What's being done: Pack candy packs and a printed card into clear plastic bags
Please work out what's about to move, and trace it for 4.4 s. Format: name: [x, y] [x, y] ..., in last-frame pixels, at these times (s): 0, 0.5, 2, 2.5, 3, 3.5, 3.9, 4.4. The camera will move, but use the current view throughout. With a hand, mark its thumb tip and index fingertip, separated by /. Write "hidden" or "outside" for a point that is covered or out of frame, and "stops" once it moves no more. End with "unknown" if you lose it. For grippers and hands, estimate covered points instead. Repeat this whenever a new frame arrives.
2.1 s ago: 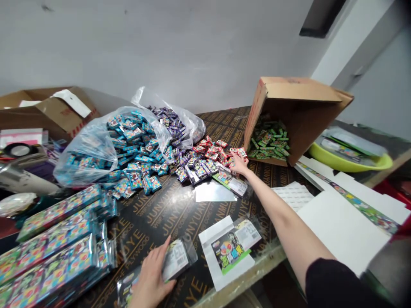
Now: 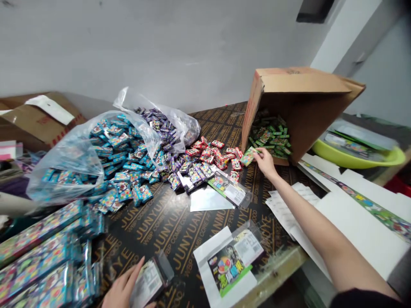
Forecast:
clear bag with printed card: hidden outside outside outside outside outside outside [166, 297]
green candy pack: [249, 157] [190, 280] [167, 274] hidden hidden hidden hidden hidden
right hand: [252, 156]/[250, 153] [188, 272]/[181, 235] [175, 302]/[165, 258] [164, 261]/[176, 228] [167, 272]/[170, 246] [161, 289]/[163, 276] [169, 304]/[168, 296] [206, 244]/[207, 225]

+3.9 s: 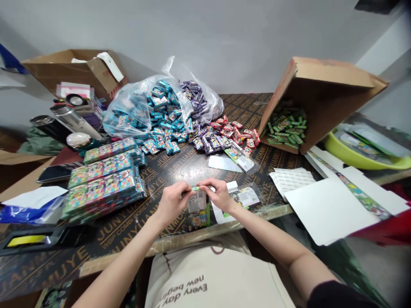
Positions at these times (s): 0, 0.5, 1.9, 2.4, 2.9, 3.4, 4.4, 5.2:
clear bag with printed card: [198, 208] [189, 201] stops
clear bag with printed card: [241, 200] [241, 200] [245, 200] [247, 198] [251, 202] stops
white sticker backing sheet: [225, 204] [225, 204] [240, 187] [335, 278] hidden hidden hidden hidden
white sticker sheet: [292, 181] [292, 181] [292, 181] [292, 181] [292, 181] [291, 182] [217, 174] [225, 208]
left hand: [194, 194]/[194, 193] [182, 183]/[181, 182] [237, 201]/[230, 188] [232, 195]/[225, 185] [237, 201]/[228, 184] [222, 204]/[220, 191] [212, 191]/[203, 176] [215, 188]/[212, 190]
right hand: [202, 188]/[200, 187] [220, 180]/[221, 171] [263, 187]/[261, 176] [347, 275]/[343, 273] [286, 185]/[302, 178] [281, 184]/[282, 188] [233, 193]/[229, 186] [234, 187]/[233, 187]

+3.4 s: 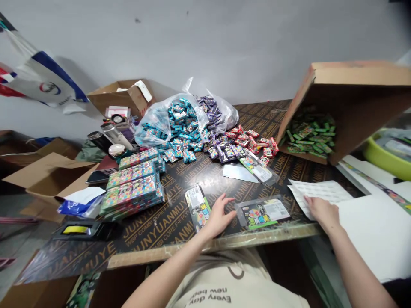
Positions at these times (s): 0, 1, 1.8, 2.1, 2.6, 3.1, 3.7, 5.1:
clear bag with printed card: [199, 209] [199, 209] [199, 209] [199, 209] [199, 209] [199, 209] [199, 209] [210, 209]
clear bag with printed card: [262, 213] [262, 213] [262, 213] [262, 213] [268, 214] [286, 193] [261, 203] [259, 204]
white sticker sheet: [319, 196] [232, 182] [240, 218] [239, 222] [230, 205] [253, 208] [254, 212] [250, 213]
left hand: [236, 214]/[234, 200] [225, 198]/[216, 184] [228, 195]/[225, 198] [230, 200]/[226, 201] [221, 190]/[217, 192] [235, 191]/[231, 193] [234, 197]/[233, 195] [204, 188]/[203, 189]
right hand: [306, 198]/[308, 203] [247, 203]/[244, 195] [248, 196]/[248, 196] [241, 199]/[243, 199] [266, 210]/[267, 198] [285, 182]/[284, 179] [258, 190]/[261, 191] [213, 184]/[212, 184]

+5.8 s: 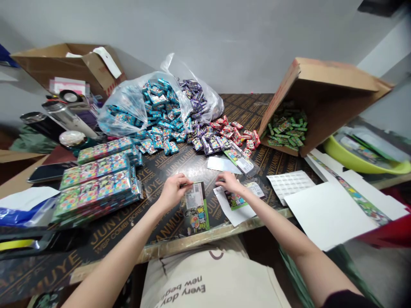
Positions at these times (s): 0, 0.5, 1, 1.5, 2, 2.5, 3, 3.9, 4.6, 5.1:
clear bag with printed card: [196, 207] [195, 207] [195, 209] [195, 209] [195, 211] [193, 213] [171, 203] [192, 216] [189, 219] [189, 219]
left hand: [192, 186]/[193, 187] [191, 185]/[193, 186] [191, 186]/[198, 183] [192, 187]/[190, 186] [187, 190]/[187, 189] [191, 189]/[190, 188] [181, 222]/[190, 199] [190, 190]/[189, 188] [189, 194]/[187, 197] [187, 201]/[196, 195]
right hand: [216, 183]/[216, 181] [220, 188]/[221, 188] [226, 185]/[226, 183] [227, 188]/[226, 192] [193, 181]/[198, 181] [189, 183]/[191, 179] [234, 182]/[232, 179] [204, 183]/[205, 170] [204, 190]/[203, 178] [207, 190]/[203, 181]

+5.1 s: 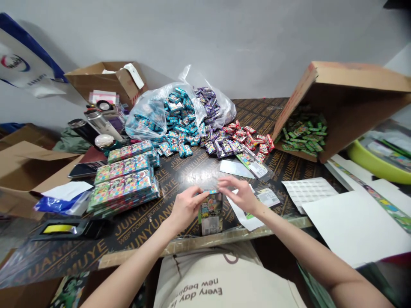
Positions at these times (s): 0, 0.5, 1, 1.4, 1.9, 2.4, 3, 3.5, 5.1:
clear bag with printed card: [210, 213] [210, 212] [211, 212] [159, 210] [135, 219] stops
clear bag with printed card: [236, 169] [236, 169] [236, 169] [236, 169] [233, 166] [207, 184] [185, 198] [196, 220] [207, 201]
left hand: [203, 199]/[211, 194] [205, 199]/[205, 199] [210, 203]/[206, 194] [168, 217]/[175, 204] [173, 209]/[174, 200] [193, 182]/[205, 174] [202, 207]/[174, 171] [205, 209]/[214, 202] [205, 205]/[205, 200]
right hand: [223, 190]/[219, 181] [206, 193]/[211, 193] [211, 184]/[211, 176] [229, 178]/[228, 170] [234, 170]/[228, 166] [215, 175]/[218, 167] [198, 206]/[200, 223] [207, 208]/[213, 203] [210, 191]/[209, 186]

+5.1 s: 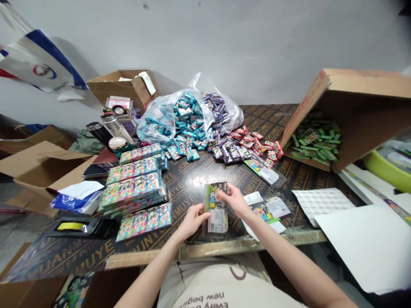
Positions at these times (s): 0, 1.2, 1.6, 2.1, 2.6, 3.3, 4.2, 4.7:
clear bag with printed card: [216, 208] [227, 220] [225, 222] [213, 215] [203, 216] [200, 203] [202, 198] [203, 196]
blue candy pack: hidden hidden hidden [192, 154] [189, 151] [206, 173] [224, 186] hidden
purple candy pack: hidden hidden hidden hidden hidden [217, 152] [217, 152] [226, 154]
left hand: [213, 211]/[213, 206] [215, 208]/[219, 204] [217, 205]/[218, 207] [202, 199]/[202, 200] [189, 216]/[187, 208] [211, 179]/[214, 186] [209, 211]/[205, 183] [214, 201]/[210, 184]
right hand: [218, 197]/[217, 192] [233, 204]/[229, 199] [228, 202]/[225, 202] [222, 219]/[220, 197] [196, 163]/[189, 149] [214, 197]/[209, 169] [229, 208]/[228, 177] [227, 154]/[228, 148]

